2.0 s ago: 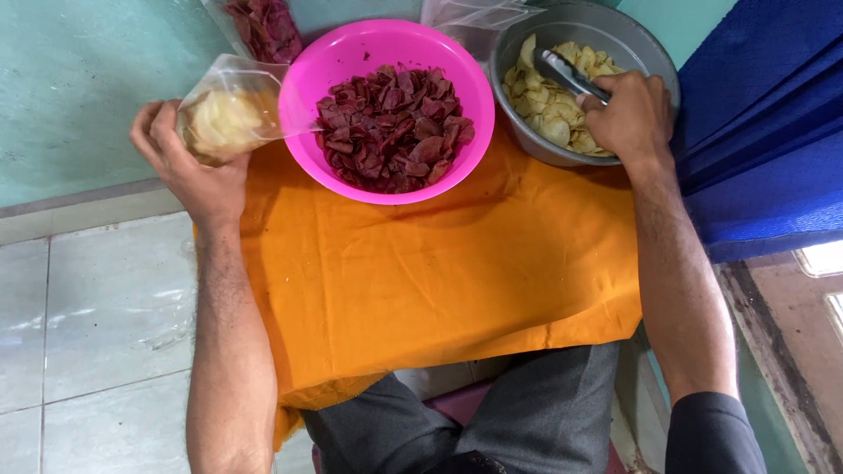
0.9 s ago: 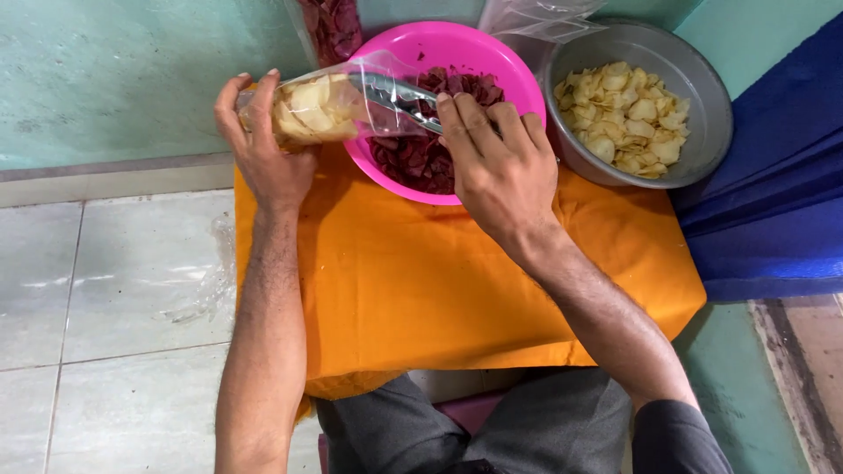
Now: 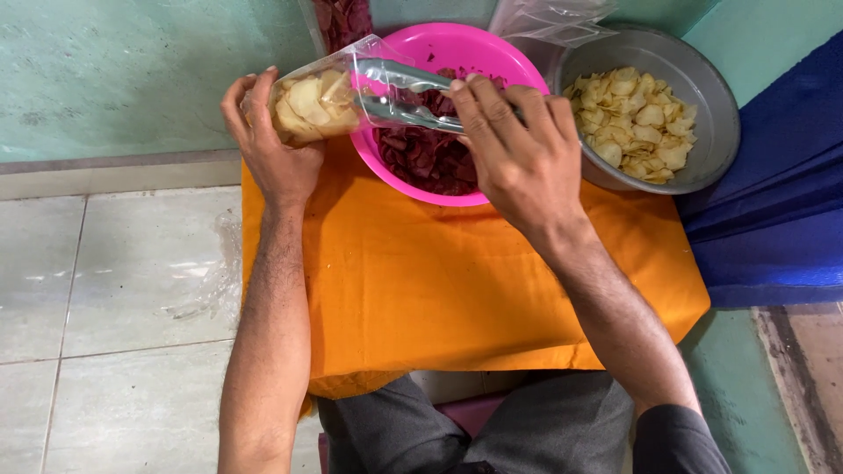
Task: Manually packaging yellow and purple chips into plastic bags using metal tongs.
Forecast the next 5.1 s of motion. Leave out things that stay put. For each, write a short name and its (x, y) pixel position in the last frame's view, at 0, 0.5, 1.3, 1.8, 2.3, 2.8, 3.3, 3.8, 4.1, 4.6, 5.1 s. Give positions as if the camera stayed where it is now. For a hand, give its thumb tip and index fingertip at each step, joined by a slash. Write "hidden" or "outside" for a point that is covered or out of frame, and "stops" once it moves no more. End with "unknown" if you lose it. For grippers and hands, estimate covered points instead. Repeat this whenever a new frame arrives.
clear plastic bag of yellow chips: (327, 99) (331, 111) (329, 104) (328, 103) (310, 86) (330, 89) (336, 88) (334, 85) (334, 86) (334, 86) (337, 100)
metal tongs: (441, 103) (441, 131) (452, 119) (455, 117) (553, 98) (642, 136) (668, 148) (654, 104) (684, 97) (659, 118) (631, 117)
yellow chip: hidden hidden hidden hidden hidden hidden hidden hidden hidden (622, 96) (560, 67)
left hand: (309, 121)/(274, 72) (301, 99)/(269, 78) (303, 99)/(267, 75) (309, 98)/(267, 74) (312, 114)/(251, 72) (324, 110)/(278, 69) (321, 111)/(284, 70) (318, 109)/(280, 70) (315, 114)/(279, 70) (316, 114)/(274, 72) (308, 109)/(271, 73)
right hand: (470, 108)/(458, 83) (457, 160)/(465, 118) (464, 146)/(467, 103) (470, 142)/(470, 102) (547, 127)/(593, 74) (656, 163)/(664, 119) (684, 174)/(680, 121) (653, 132)/(685, 109) (685, 121)/(719, 117) (665, 140)/(679, 114) (647, 143)/(657, 117)

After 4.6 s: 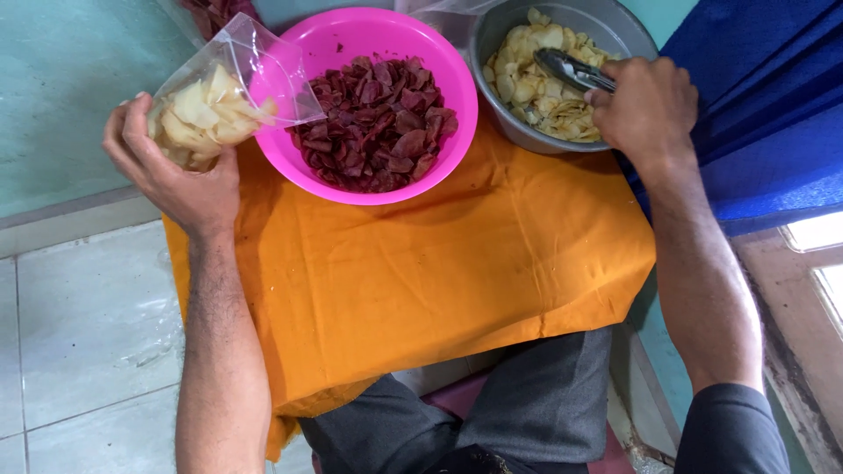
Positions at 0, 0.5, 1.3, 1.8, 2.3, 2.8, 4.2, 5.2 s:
clear plastic bag of yellow chips: (227, 101) (234, 115) (233, 119) (234, 115) (227, 108) (216, 98) (224, 98) (230, 131)
metal tongs: (582, 75) (545, 82) (375, 125) (361, 112) (395, 82) (598, 55) (592, 56) (396, 153)
yellow chip: (543, 58) (464, 40) (293, 103) (281, 101) (283, 105) (264, 97) (277, 100) hidden
yellow chip: hidden hidden hidden hidden hidden hidden (539, 33) (289, 121)
left hand: (216, 134)/(146, 99) (205, 130)/(145, 100) (211, 120)/(151, 102) (207, 125)/(160, 103) (207, 126)/(142, 100) (216, 132)/(134, 106) (224, 123)/(147, 103) (185, 130)/(135, 114)
right hand: (592, 96)/(601, 67) (566, 106)/(571, 77) (394, 153)/(397, 109) (376, 137)/(374, 97) (426, 125)/(419, 71) (601, 84)/(622, 65) (629, 74)/(620, 48) (427, 158)/(432, 186)

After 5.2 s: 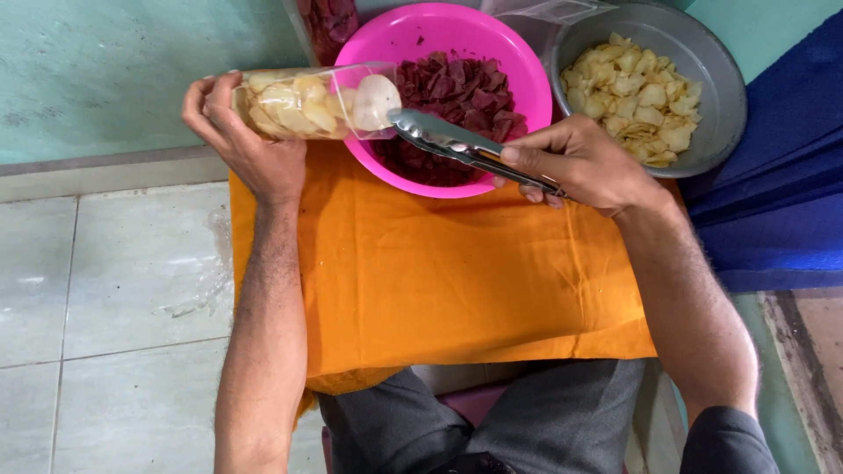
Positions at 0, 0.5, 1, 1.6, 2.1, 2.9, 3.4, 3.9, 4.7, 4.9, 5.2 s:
clear plastic bag of yellow chips: (314, 104) (309, 105) (306, 102) (305, 106) (308, 89) (310, 84) (314, 89) (328, 93) (331, 89) (326, 87) (330, 93)
metal tongs: (472, 147) (450, 139) (462, 106) (429, 125) (629, 46) (643, 119) (623, 99) (466, 115) (424, 94) (438, 82) (438, 99)
yellow chip: (375, 101) (344, 95) (347, 98) (332, 98) (334, 90) (336, 87) (345, 95) (357, 100) hidden hidden hidden
yellow chip: hidden hidden hidden hidden hidden hidden (558, 57) (388, 93) (337, 75) hidden hidden
left hand: (273, 98)/(235, 76) (270, 90)/(232, 77) (261, 90)/(226, 76) (274, 89)/(231, 74) (283, 100)/(239, 71) (304, 106)/(243, 68) (301, 106)/(244, 70) (296, 107)/(249, 67) (304, 106)/(254, 68) (297, 105)/(248, 65) (299, 101)/(250, 66)
right hand: (503, 157)/(500, 185) (460, 133)/(463, 168) (507, 130)/(496, 132) (449, 149)/(448, 113) (623, 83)/(652, 39) (647, 135)/(659, 107) (643, 130)/(644, 109) (503, 150)/(497, 123) (447, 111)/(454, 78) (462, 113)/(477, 67) (461, 118)/(464, 87)

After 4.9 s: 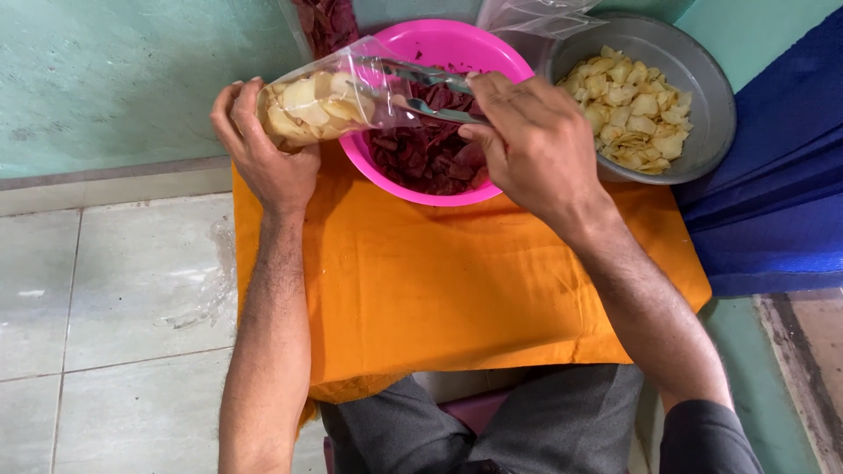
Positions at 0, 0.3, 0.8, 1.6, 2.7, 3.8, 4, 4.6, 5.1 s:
clear plastic bag of yellow chips: (329, 100) (333, 106) (308, 88) (226, 97) (262, 100) (276, 90) (287, 88) (311, 100) (314, 102)
metal tongs: (437, 95) (437, 111) (470, 64) (479, 90) (481, 89) (521, 77) (649, 55) (656, 124) (616, 100)
left hand: (301, 118)/(255, 81) (303, 114)/(256, 81) (301, 116)/(237, 73) (312, 117)/(278, 110) (335, 122)/(266, 90) (345, 144)/(263, 84) (350, 145)/(291, 92) (339, 121)/(290, 94) (309, 109)/(264, 89)
right hand: (461, 123)/(474, 80) (459, 128)/(463, 99) (493, 105)/(515, 58) (495, 132)/(518, 90) (496, 133)/(517, 94) (521, 125)/(555, 81) (634, 103)/(679, 58) (677, 145)/(674, 106) (643, 134)/(649, 107)

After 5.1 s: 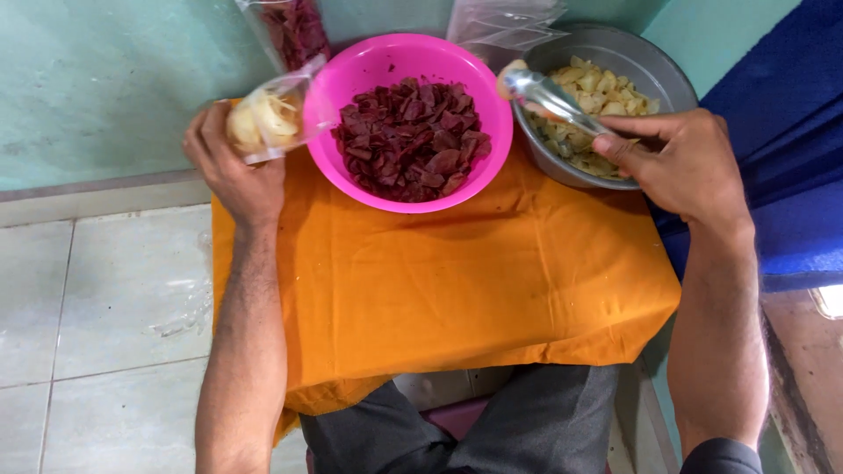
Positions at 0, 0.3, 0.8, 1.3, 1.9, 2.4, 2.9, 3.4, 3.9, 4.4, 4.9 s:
clear plastic bag of yellow chips: (277, 116) (295, 126) (299, 133) (288, 117) (193, 94) (243, 99) (247, 98) (251, 100) (253, 100) (256, 99) (275, 110)
metal tongs: (569, 111) (448, 136) (383, 129) (411, 99) (601, 118) (594, 110) (599, 105) (597, 119) (607, 112) (594, 101) (602, 98)
yellow chip: (511, 78) (375, 114) (316, 119) hidden hidden hidden hidden hidden hidden hidden hidden
yellow chip: hidden hidden hidden hidden hidden hidden hidden hidden hidden (553, 85) (530, 56)
left hand: (272, 123)/(226, 105) (272, 124)/(234, 106) (268, 123)/(241, 105) (261, 134)/(233, 103) (273, 126)/(176, 127) (297, 132)/(234, 121) (297, 130)/(238, 117) (294, 126)/(235, 104) (300, 128)/(236, 102) (299, 128)/(245, 116) (275, 118)/(234, 109)
right hand: (595, 143)/(601, 116) (497, 169)/(487, 150) (397, 140)/(411, 161) (435, 127)/(439, 99) (607, 148)/(635, 106) (605, 138)/(619, 112) (605, 134)/(632, 121) (611, 143)/(614, 109) (609, 141)/(636, 103) (619, 121)/(612, 90) (608, 122)/(623, 85)

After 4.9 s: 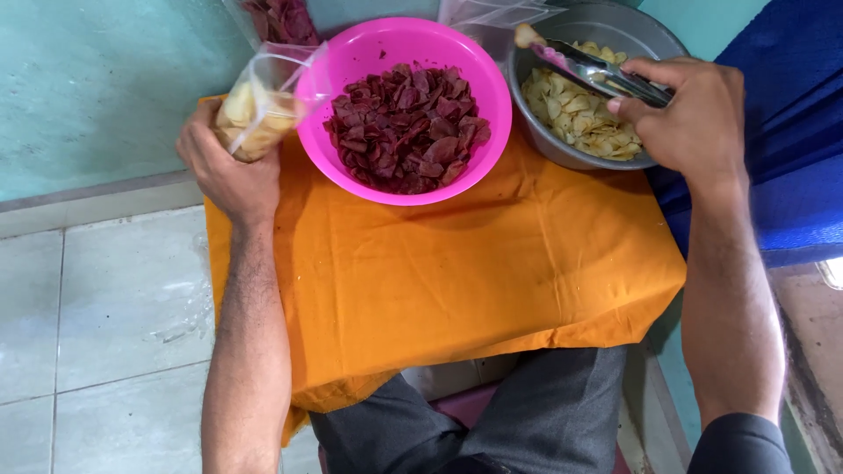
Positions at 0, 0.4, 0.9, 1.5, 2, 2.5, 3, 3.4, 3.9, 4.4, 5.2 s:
clear plastic bag of yellow chips: (263, 105) (282, 114) (284, 117) (272, 110) (192, 95) (220, 100) (262, 111) (278, 118) (279, 124) (219, 104) (230, 91)
metal tongs: (603, 76) (460, 103) (370, 98) (409, 78) (632, 53) (627, 71) (542, 88) (391, 110) (363, 121) (506, 56) (631, 102)
yellow chip: (527, 36) (373, 86) (290, 96) (296, 93) hidden hidden hidden hidden hidden hidden hidden
yellow chip: hidden hidden hidden hidden hidden hidden (447, 51) (304, 94) hidden hidden hidden
left hand: (264, 114)/(221, 106) (264, 119)/(222, 106) (248, 138)/(221, 105) (254, 123)/(205, 103) (281, 131)/(187, 101) (278, 126)/(192, 116) (267, 118)/(215, 111) (265, 126)/(221, 115) (252, 133)/(220, 112) (284, 129)/(186, 117) (311, 138)/(223, 108)
right hand: (610, 101)/(625, 61) (501, 127)/(500, 88) (409, 101)/(374, 74) (431, 119)/(431, 41) (641, 87)/(678, 66) (644, 97)/(653, 83) (560, 119)/(573, 73) (427, 142)/(428, 104) (396, 156)/(393, 106) (520, 110)/(541, 43) (637, 126)/(658, 110)

